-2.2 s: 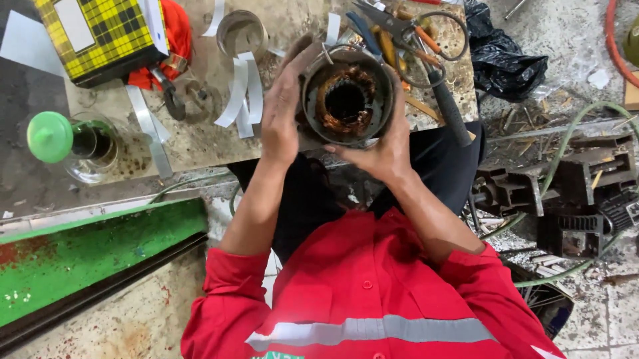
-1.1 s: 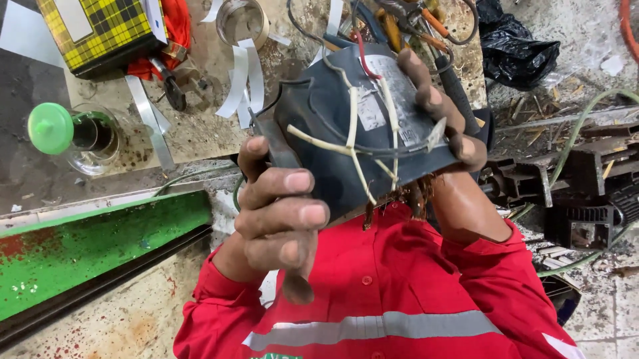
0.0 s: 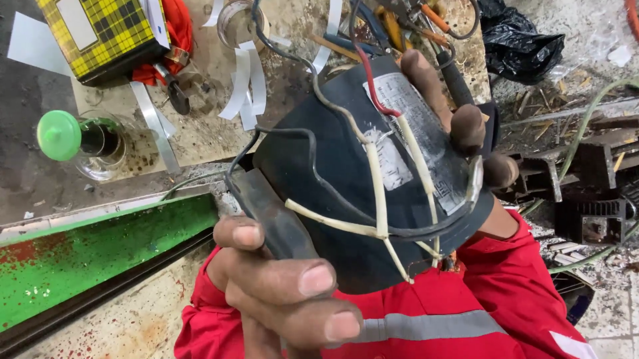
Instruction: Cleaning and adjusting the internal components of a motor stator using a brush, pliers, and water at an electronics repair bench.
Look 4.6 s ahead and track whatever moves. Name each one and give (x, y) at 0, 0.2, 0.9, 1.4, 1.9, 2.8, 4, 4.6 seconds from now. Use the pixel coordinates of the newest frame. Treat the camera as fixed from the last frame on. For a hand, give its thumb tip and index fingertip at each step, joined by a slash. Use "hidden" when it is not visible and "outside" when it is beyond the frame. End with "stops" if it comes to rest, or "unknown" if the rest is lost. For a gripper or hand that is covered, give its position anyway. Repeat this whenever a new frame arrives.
dark motor stator with copper windings: (369, 172) (368, 165) (345, 132) (343, 134) (345, 123) (332, 138) (374, 145) (386, 159)
left hand: (293, 336)/(356, 327) (324, 326)/(342, 341) (310, 149)/(328, 120) (291, 145)/(268, 71) (194, 196)/(218, 39) (172, 146)/(238, 61) outside/(307, 259) (350, 336)/(365, 326)
right hand: (464, 139)/(429, 78) (491, 181)/(484, 131) (425, 143)/(404, 84) (369, 185)/(403, 85) (332, 203)/(407, 80) (324, 206)/(399, 87) (444, 191)/(490, 151) (478, 154)/(459, 94)

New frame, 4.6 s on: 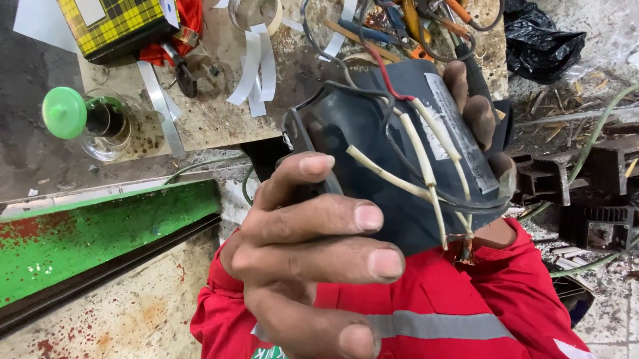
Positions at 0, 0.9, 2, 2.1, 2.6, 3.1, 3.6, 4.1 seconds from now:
dark motor stator with copper windings: (399, 160) (401, 142) (369, 107) (367, 97) (354, 81) (348, 77) (359, 84) (360, 99)
left hand: (355, 341)/(372, 333) (362, 345)/(382, 319) (381, 172)/(339, 33) (374, 172)/(329, 34) (365, 105)/(313, 32) (337, 103)/(302, 33) (309, 108)/(309, 106) (303, 111)/(296, 154)
right hand: (493, 159)/(478, 96) (450, 119)/(427, 85) (427, 99)/(375, 71) (429, 80)/(366, 65) (425, 74)/(371, 43) (387, 120)/(398, 40) (395, 121)/(412, 38) (399, 71)/(389, 45)

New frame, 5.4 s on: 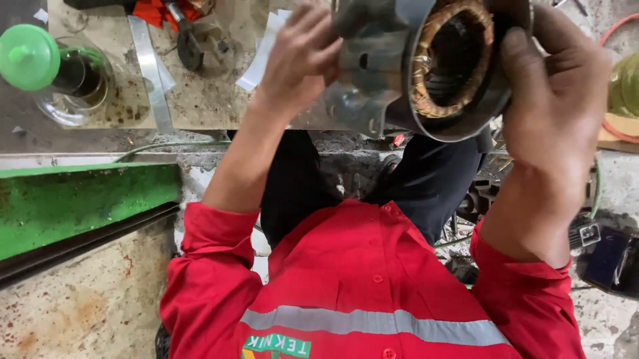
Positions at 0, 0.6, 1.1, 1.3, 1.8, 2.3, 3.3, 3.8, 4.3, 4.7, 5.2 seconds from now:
dark motor stator with copper windings: (434, 62) (398, 89) (380, 74) (378, 63) (377, 86) (363, 70) (383, 78) stops
clear Le Minerale bottle with blue cap: hidden hidden hidden hidden hidden hidden hidden hidden (305, 32) (256, 61) (231, 74)
paintbrush with orange-tipped handle: (409, 52) (409, 52) (409, 52) (409, 52) (409, 52) (409, 52) (409, 52) (409, 52) (409, 52) (409, 52) (500, 39)
left hand: (361, 48)/(360, 38) (325, 90)/(313, 44) (331, 92)/(314, 30) (343, 92)/(319, 29) (327, 106)/(324, 52) (307, 113)/(301, 60) (360, 136)/(315, 59) (349, 140)/(315, 73) (256, 38)/outside (231, 74)/(231, 42) (250, 88)/(230, 76)
right hand: (512, 34)/(494, 8) (441, 71)/(432, 46) (417, 50)/(411, 33) (418, 51)/(414, 31) (412, 109)/(422, 74) (400, 79)/(401, 35) (512, 13)/outside unknown

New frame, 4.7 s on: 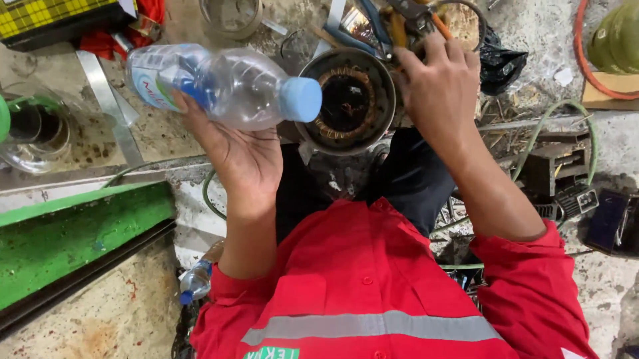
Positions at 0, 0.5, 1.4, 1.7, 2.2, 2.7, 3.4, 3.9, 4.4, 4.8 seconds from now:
clear Le Minerale bottle with blue cap: (215, 87) (188, 108) (178, 162) (184, 158) (181, 161) (196, 121) (180, 124) (148, 129) (147, 152) (146, 162)
paintbrush with orange-tipped handle: (377, 42) (463, 34) (373, 138) (391, 119) (382, 119) (405, 124) (403, 140) (393, 82) (383, 104) (373, 144)
left hand: (187, 110)/(186, 69) (210, 119)/(189, 107) (241, 145)/(155, 139) (246, 147)/(157, 142) (242, 147)/(157, 140) (272, 119)/(183, 90) (264, 139)/(197, 96) (232, 132)/(134, 111) (240, 133)/(143, 111) (241, 137)/(130, 123)
right hand: (397, 67)/(400, 45) (481, 19)/(482, 16) (387, 139)/(393, 134) (396, 132)/(400, 127) (385, 137)/(391, 124) (413, 107)/(422, 104) (387, 125)/(409, 120) (369, 90)/(378, 81) (356, 109)/(365, 96) (362, 144)/(357, 126)

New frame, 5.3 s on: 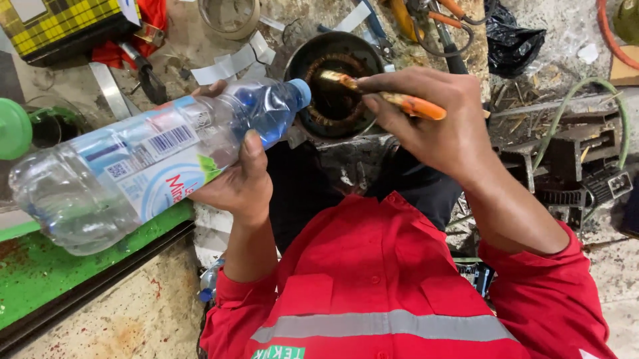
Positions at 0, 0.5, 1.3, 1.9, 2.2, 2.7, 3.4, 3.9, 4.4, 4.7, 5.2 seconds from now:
clear Le Minerale bottle with blue cap: (160, 160) (155, 162) (176, 117) (192, 93) (177, 90) (177, 65) (196, 67) (191, 86) (138, 96) (133, 108) (141, 105)
paintbrush with orange-tipped handle: (379, 93) (404, 84) (401, 124) (413, 84) (416, 95) (409, 77) (390, 66) (415, 101) (371, 79) (368, 108) (377, 108)
left hand: (247, 135)/(145, 129) (240, 146)/(141, 129) (246, 127)/(171, 110) (269, 97)/(209, 83) (258, 88)/(184, 79) (271, 68)/(177, 62) (282, 77)/(188, 58) (275, 108)/(207, 84) (227, 95)/(143, 95) (217, 100)/(122, 102) (220, 106)/(134, 104)
right hand: (364, 107)/(361, 91) (393, 76)/(396, 69) (384, 145)/(380, 127) (403, 72)/(409, 70) (402, 77)/(410, 78) (397, 63)/(403, 60) (375, 53)/(389, 52) (397, 95)/(405, 95) (360, 82)/(363, 75) (365, 96)/(364, 93) (366, 102)/(362, 96)

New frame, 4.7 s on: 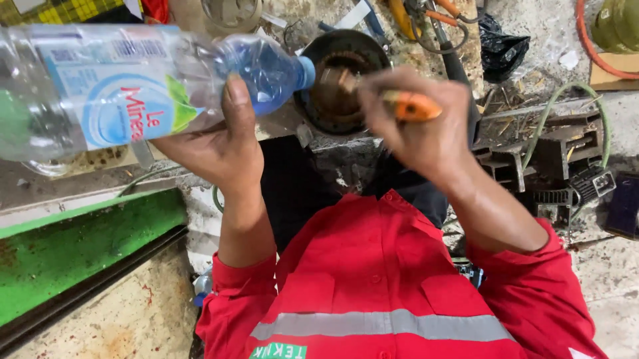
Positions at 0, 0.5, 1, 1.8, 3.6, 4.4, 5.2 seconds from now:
dark motor stator with copper windings: (342, 83) (342, 83) (342, 83) (342, 83) (342, 83) (360, 95) (355, 83)
clear Le Minerale bottle with blue cap: (145, 88) (151, 87) (174, 62) (163, 54) hidden hidden hidden
paintbrush with orange-tipped handle: (377, 93) (385, 94) (355, 130) (331, 127) (409, 62) (521, 109) (426, 117)
left hand: (228, 82)/(132, 82) (230, 90)/(143, 86) (251, 69)/(169, 61) (227, 60)/(168, 50) outside (352, 151)/(338, 125) (337, 131)/(348, 135)
right hand: (375, 81)/(374, 77) (375, 87)/(371, 82) (368, 136)/(344, 121) (327, 132)/(319, 123) (406, 54)/(403, 47) (495, 115)/(518, 88) (409, 114)/(414, 112)

